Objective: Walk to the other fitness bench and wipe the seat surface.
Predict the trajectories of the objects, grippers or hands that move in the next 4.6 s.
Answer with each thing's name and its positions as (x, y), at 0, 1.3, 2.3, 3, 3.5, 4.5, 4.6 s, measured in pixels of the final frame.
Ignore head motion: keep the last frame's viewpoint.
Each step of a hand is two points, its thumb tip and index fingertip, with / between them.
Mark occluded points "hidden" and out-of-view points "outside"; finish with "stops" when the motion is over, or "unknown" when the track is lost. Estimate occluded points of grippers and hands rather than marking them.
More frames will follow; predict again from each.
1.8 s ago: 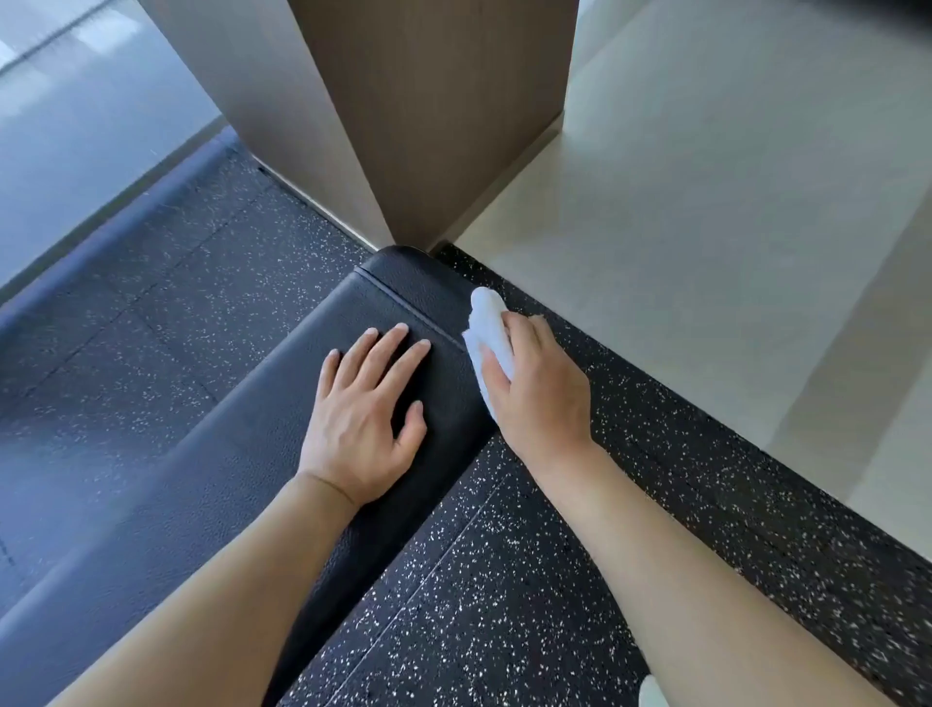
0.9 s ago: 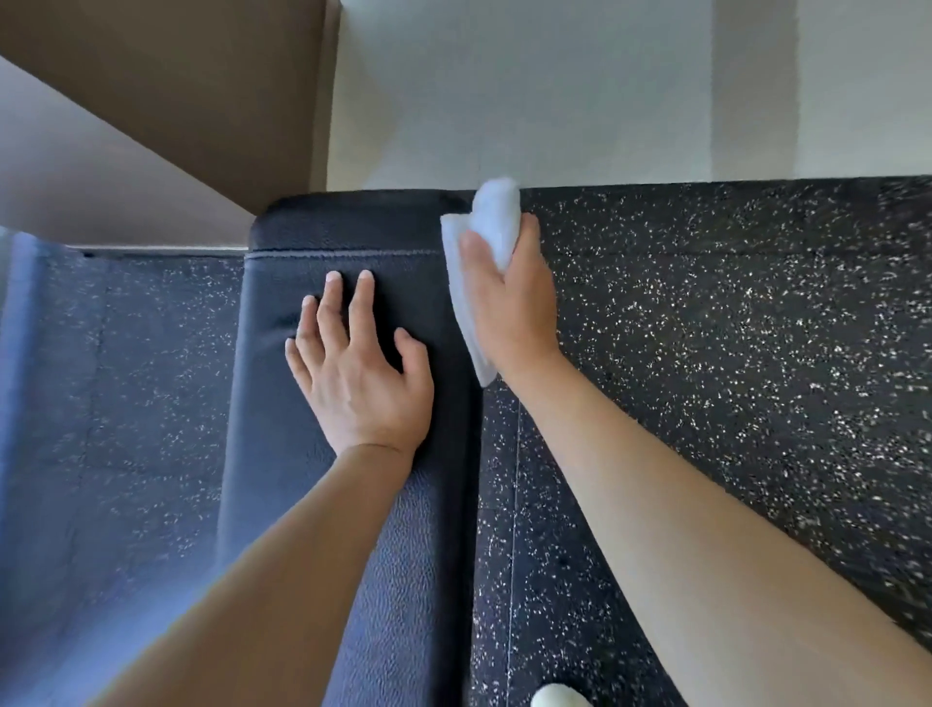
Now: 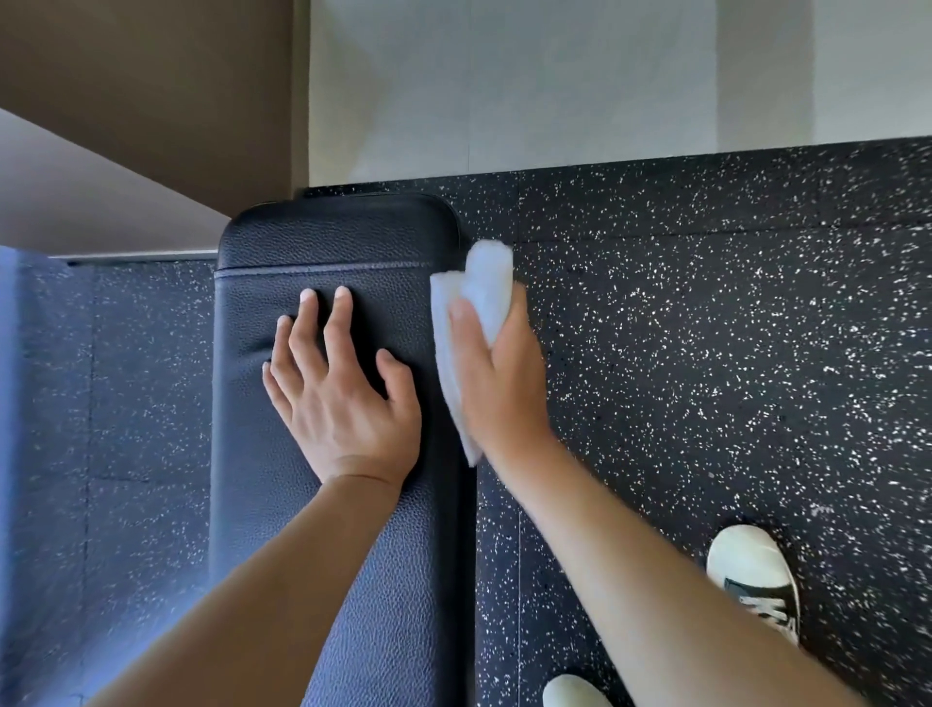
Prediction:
white tissue paper: (469, 303) (462, 450) outside outside outside outside outside
left hand: (380, 357)/(336, 295) outside/(364, 633) outside/(355, 659) outside outside outside outside
right hand: (460, 304)/(472, 307) (456, 447)/(466, 427) outside outside outside outside outside

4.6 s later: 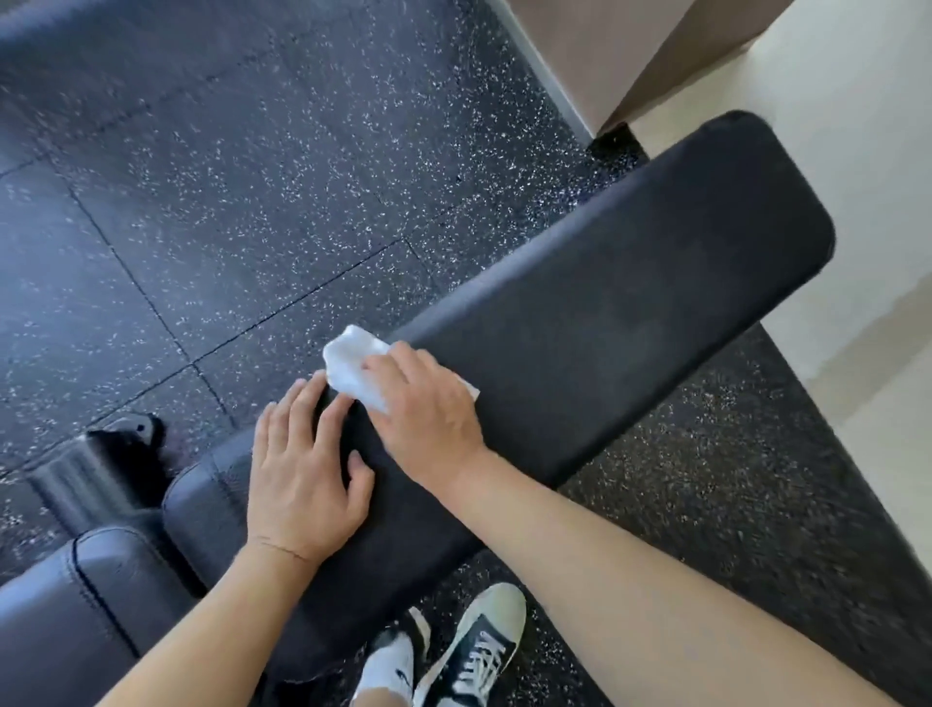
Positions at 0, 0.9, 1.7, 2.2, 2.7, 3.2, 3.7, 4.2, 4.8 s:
white tissue paper: (358, 364) (173, 445) (321, 348) (558, 195) (579, 182) (492, 231) (638, 150) (784, 137) (778, 122)
left hand: (352, 453)/(339, 393) (283, 553)/(249, 496) (333, 402)/(320, 379) (480, 278)/(476, 286) (476, 278)/(467, 286) (479, 279)/(473, 289) (618, 198)/(590, 212) (682, 140)/(669, 174) (684, 140)/(663, 163)
right hand: (378, 389)/(385, 377) (155, 449)/(199, 438) (312, 350)/(346, 347) (555, 190)/(583, 200) (567, 194)/(587, 176) (492, 227)/(516, 234) (641, 149)/(663, 154) (790, 132)/(791, 146) (782, 117)/(765, 140)

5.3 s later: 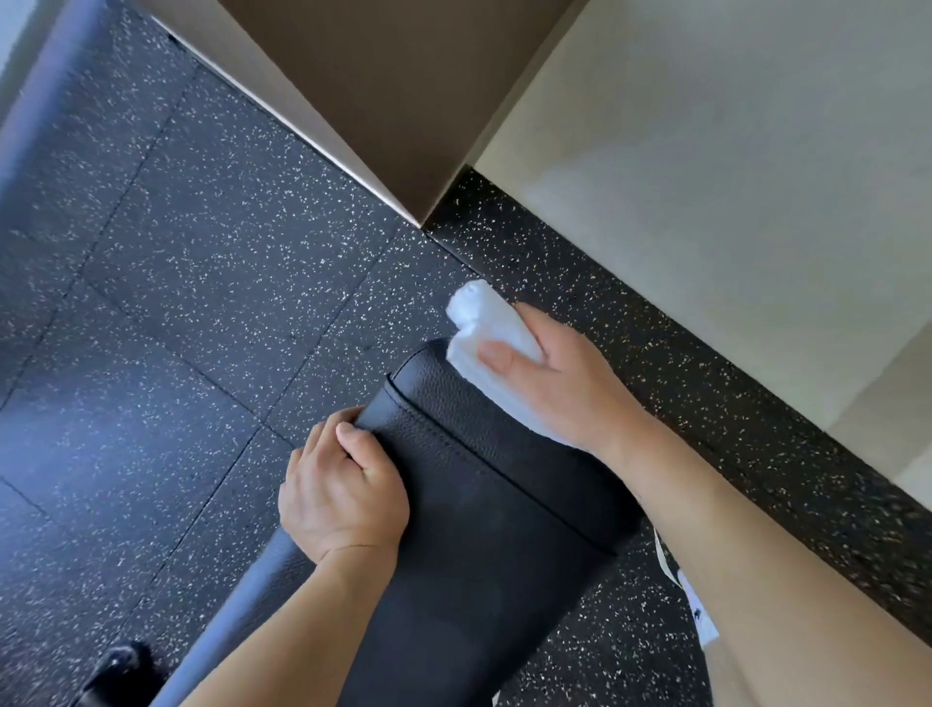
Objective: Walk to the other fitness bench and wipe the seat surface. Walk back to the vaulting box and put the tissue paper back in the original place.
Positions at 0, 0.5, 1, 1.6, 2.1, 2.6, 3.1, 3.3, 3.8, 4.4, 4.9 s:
white tissue paper: (492, 338) (609, 414) (558, 410) (362, 367) (483, 471) hidden hidden hidden hidden hidden hidden
left hand: (335, 431)/(364, 414) (337, 432)/(357, 411) (337, 432)/(367, 431) (338, 435)/(367, 434) (341, 537)/(319, 496) unknown
right hand: (482, 346)/(496, 353) (606, 420)/(605, 431) (559, 407)/(584, 432) (377, 377)/(404, 363) (488, 481)/(507, 464) unknown

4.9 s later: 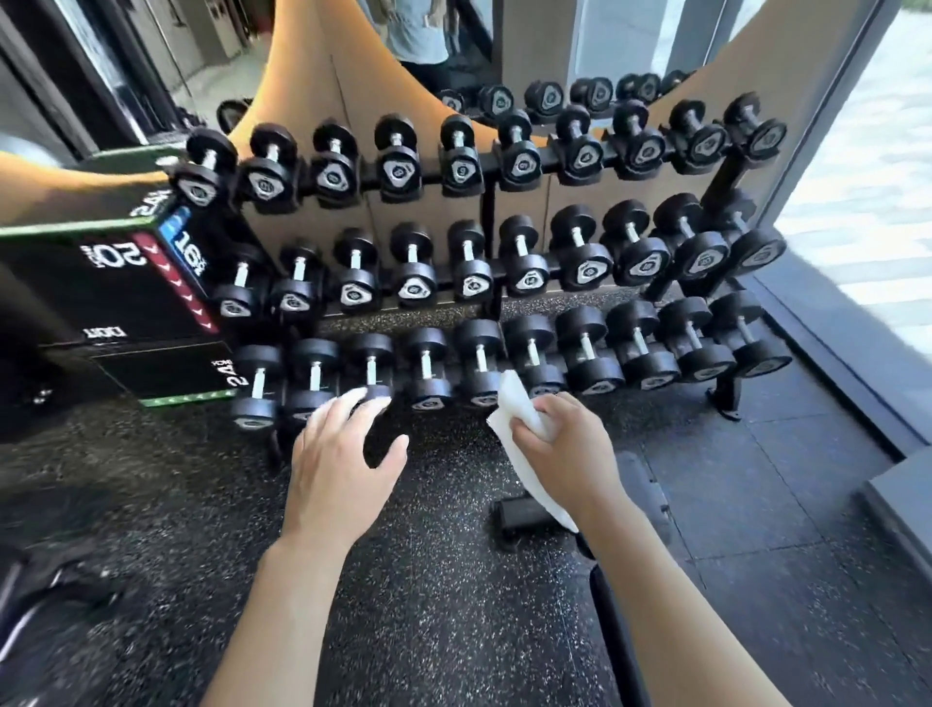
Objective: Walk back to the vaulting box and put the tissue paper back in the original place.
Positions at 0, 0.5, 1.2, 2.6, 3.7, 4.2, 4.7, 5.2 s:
white tissue paper: (518, 423) (268, 447) (102, 396) outside outside outside (30, 178) (74, 185)
left hand: (401, 437)/(385, 400) (131, 484)/(116, 446) outside outside outside outside outside (24, 182)/(29, 177)
right hand: (519, 422)/(530, 436) (268, 444)/(276, 452) (106, 392)/(132, 398) outside/(12, 249) outside/(0, 186) outside/(7, 179) (30, 176)/(37, 181) (73, 182)/(81, 187)

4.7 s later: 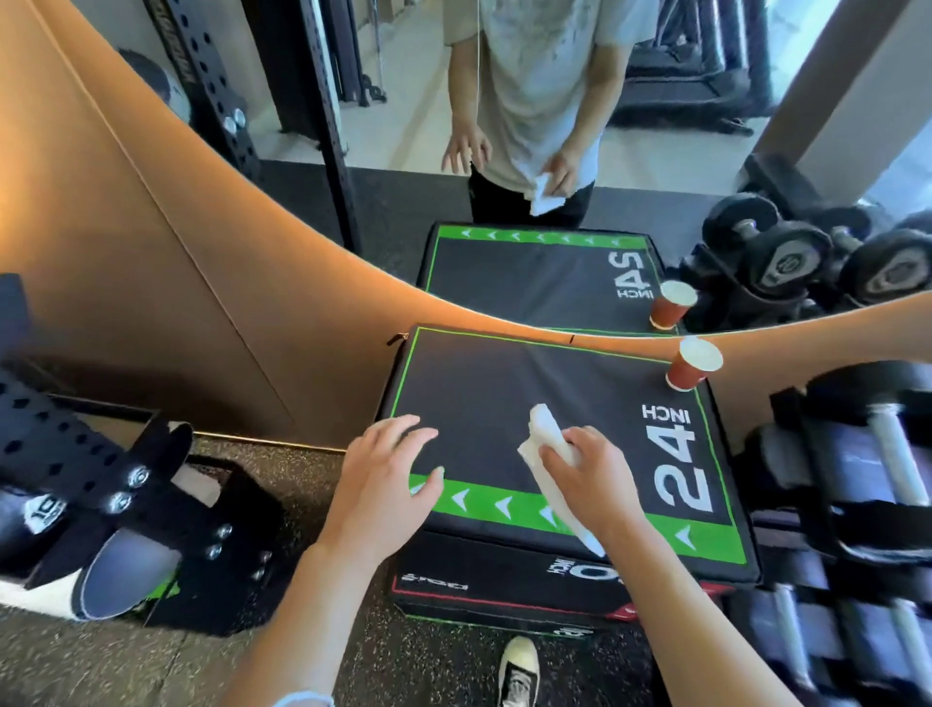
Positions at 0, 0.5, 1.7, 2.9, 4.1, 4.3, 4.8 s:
white tissue paper: (546, 449) (557, 415) (563, 448) (549, 438) (516, 424) (485, 402) (468, 394)
left hand: (436, 468)/(432, 432) (495, 425)/(490, 400) (549, 439)/(538, 434) (522, 435)/(531, 425) (499, 446)/(514, 437) (460, 424)/(476, 412) (456, 440)/(463, 415)
right hand: (550, 447)/(564, 465) (559, 411)/(567, 421) (570, 443)/(580, 441) (584, 435)/(587, 434) (530, 433)/(529, 426) (492, 411)/(495, 409) (482, 433)/(480, 408)

